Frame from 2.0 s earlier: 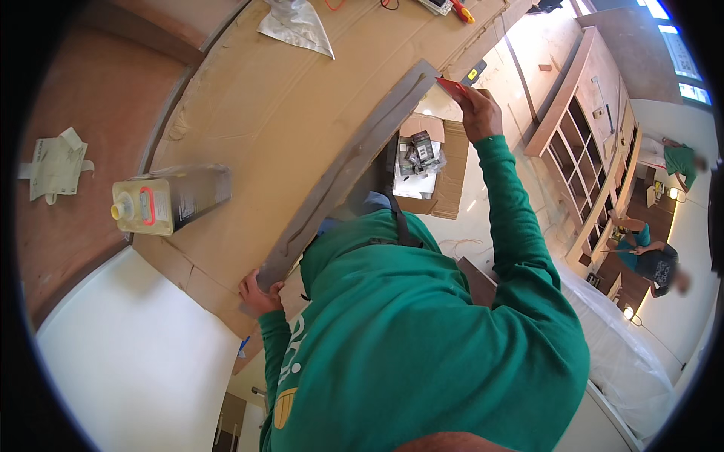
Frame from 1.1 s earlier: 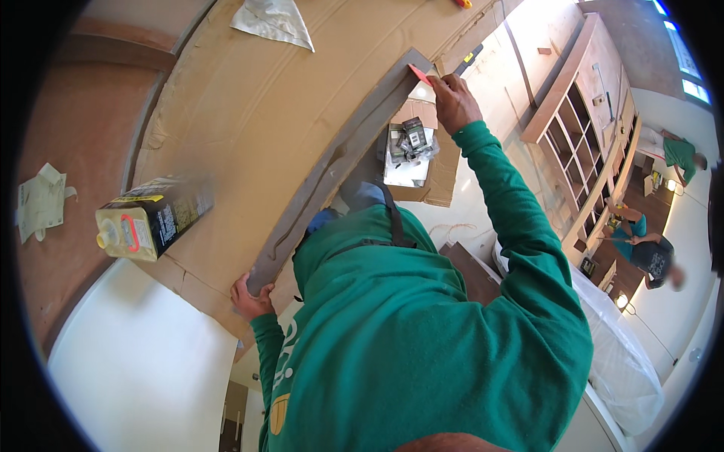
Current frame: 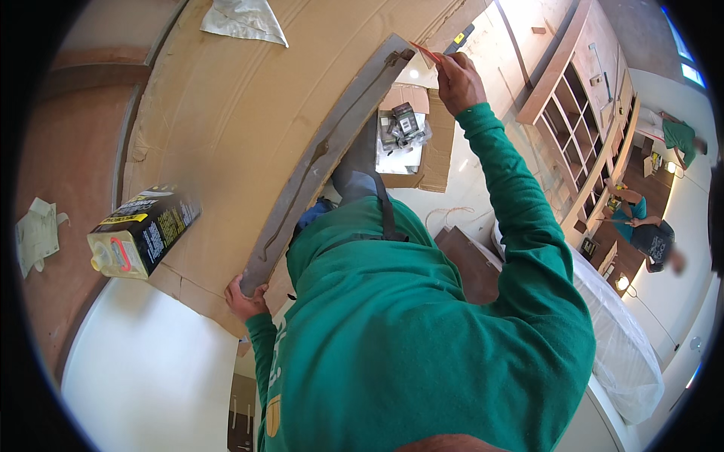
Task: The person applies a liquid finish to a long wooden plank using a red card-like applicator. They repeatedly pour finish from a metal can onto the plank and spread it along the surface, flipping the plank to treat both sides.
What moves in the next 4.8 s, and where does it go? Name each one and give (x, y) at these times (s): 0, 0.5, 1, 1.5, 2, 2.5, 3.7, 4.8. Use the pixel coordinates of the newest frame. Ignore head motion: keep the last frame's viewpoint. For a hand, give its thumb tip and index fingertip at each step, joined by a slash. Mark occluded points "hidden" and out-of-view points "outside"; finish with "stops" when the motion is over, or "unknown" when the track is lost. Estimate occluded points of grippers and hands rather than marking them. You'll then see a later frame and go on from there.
red plastic spreader card: (427, 53) (414, 66) (406, 56) (404, 45) (410, 39) (418, 48) (406, 44) (414, 50)
right hand: (443, 70)/(433, 56) (433, 84)/(426, 71) (418, 71)/(419, 69) (422, 63)/(412, 52) (437, 45)/(419, 34) (445, 48)/(425, 40) (426, 55)/(417, 48) (423, 67)/(427, 63)

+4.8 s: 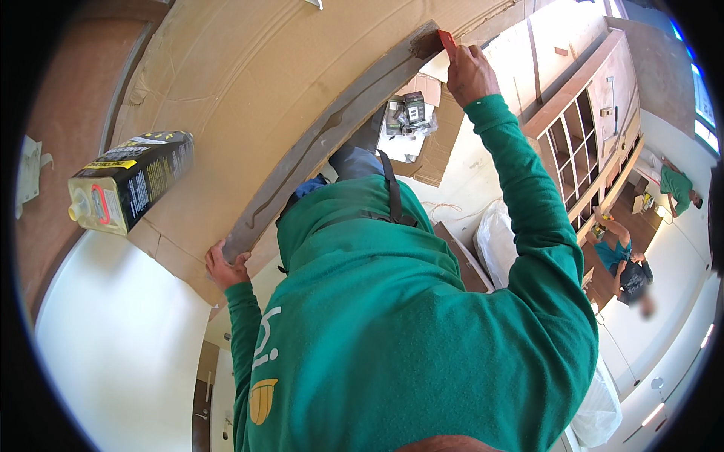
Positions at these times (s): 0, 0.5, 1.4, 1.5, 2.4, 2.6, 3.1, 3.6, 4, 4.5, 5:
red plastic spreader card: (447, 43) (429, 46) (425, 56) (438, 55) (434, 70) (441, 53) (399, 72) (412, 48) (377, 73) (395, 84) (414, 77)
right hand: (452, 62)/(457, 59) (439, 58)/(446, 60) (451, 66)/(436, 51) (461, 65)/(446, 49) (459, 83)/(443, 66) (463, 70)/(452, 53) (418, 90)/(413, 84) (419, 64)/(425, 63) (393, 95)/(391, 87) (425, 90)/(400, 75) (442, 91)/(424, 73)

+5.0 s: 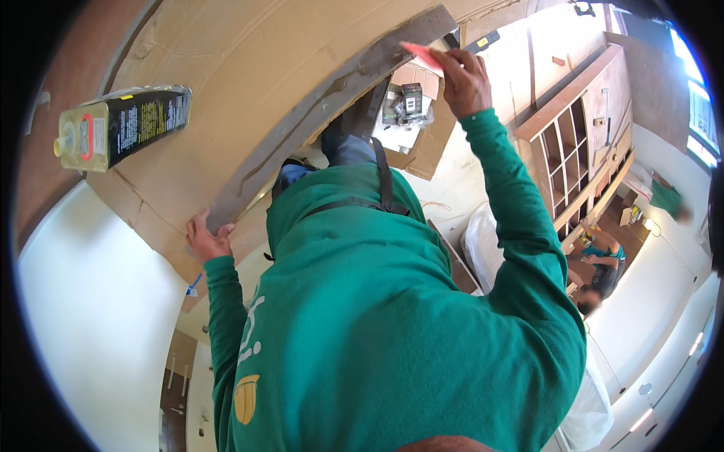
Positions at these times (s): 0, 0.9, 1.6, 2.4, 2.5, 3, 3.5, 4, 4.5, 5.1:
red plastic spreader card: (422, 54) (400, 77) (348, 89) (376, 59) (369, 66) (351, 84) (387, 65) (341, 92) (368, 61) (348, 112)
right hand: (448, 70)/(433, 51) (429, 90)/(413, 73) (371, 109)/(361, 94) (392, 74)/(391, 68) (386, 81)/(384, 76) (385, 90)/(363, 78) (417, 72)/(387, 58) (366, 106)/(340, 89) (392, 71)/(376, 58) (377, 120)/(352, 108)

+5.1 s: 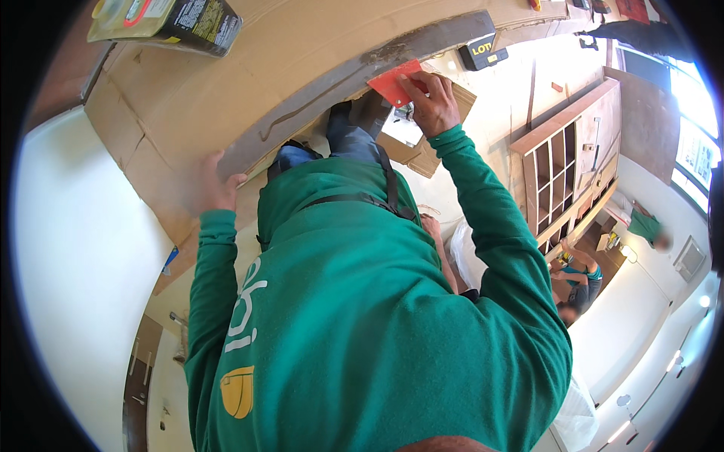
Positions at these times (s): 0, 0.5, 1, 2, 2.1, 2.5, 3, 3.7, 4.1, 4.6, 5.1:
red plastic spreader card: (395, 84) (411, 64) (422, 51) (373, 76) (371, 79) (347, 87) (369, 67) (368, 75) (380, 62) (356, 86) (342, 103)
right hand: (419, 97)/(401, 79) (431, 87)/(421, 73) (443, 73)/(432, 54) (400, 91)/(378, 71) (400, 92)/(380, 72) (379, 97)/(354, 81) (395, 84)/(380, 68) (397, 88)/(377, 72) (407, 80)/(393, 65) (364, 102)/(370, 102) (368, 120)/(356, 101)

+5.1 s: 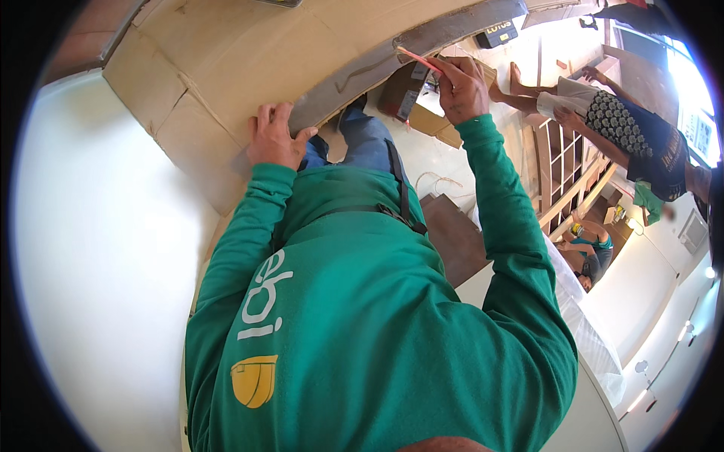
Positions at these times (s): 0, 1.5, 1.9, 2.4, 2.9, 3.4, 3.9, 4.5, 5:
red plastic spreader card: (417, 59) (415, 45) (376, 64) (393, 59) (381, 69) (351, 105) (417, 58) (415, 35) (398, 54)
left hand: (311, 133)/(291, 107) (316, 132)/(290, 105) (314, 130)/(289, 104) (313, 131)/(291, 105) (316, 129)/(291, 103) (308, 143)/(280, 110) (282, 157)/(250, 131) (262, 168)/(239, 144) (261, 160)/(239, 137)
right hand: (442, 77)/(433, 58) (427, 65)/(425, 58) (401, 82)/(389, 70) (424, 72)/(400, 53) (407, 83)/(391, 67) (381, 115)/(359, 98) (432, 82)/(428, 73) (421, 57)/(420, 48) (414, 76)/(407, 62)

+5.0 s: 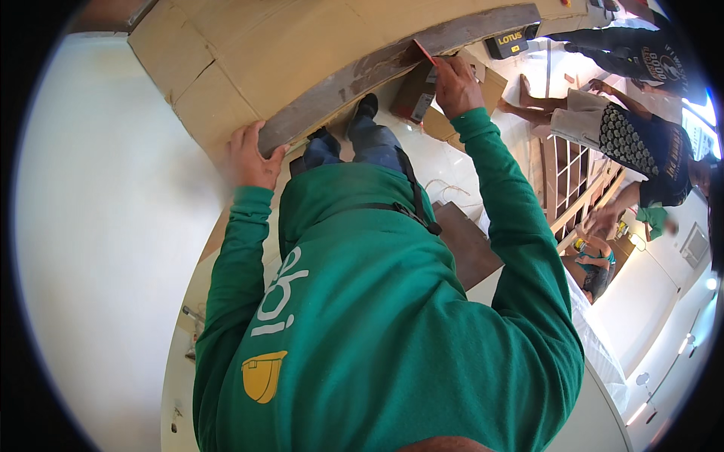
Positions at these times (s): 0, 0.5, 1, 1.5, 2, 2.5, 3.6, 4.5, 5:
red plastic spreader card: (425, 53) (394, 71) (415, 55) (354, 81) (355, 98) (357, 99) (293, 138) (304, 120) (380, 78)
left hand: (283, 147)/(263, 122) (283, 146)/(261, 119) (284, 151)/(262, 125) (285, 150)/(261, 124) (286, 152)/(263, 127) (288, 154)/(259, 127) (275, 162)/(252, 138) stops
right hand: (440, 75)/(434, 61) (403, 87)/(404, 85) (422, 70)/(424, 67) (376, 98)/(374, 92) (383, 110)/(364, 92) (384, 116)/(371, 100) (317, 153)/(297, 139) (326, 141)/(324, 130) (388, 93)/(390, 90)

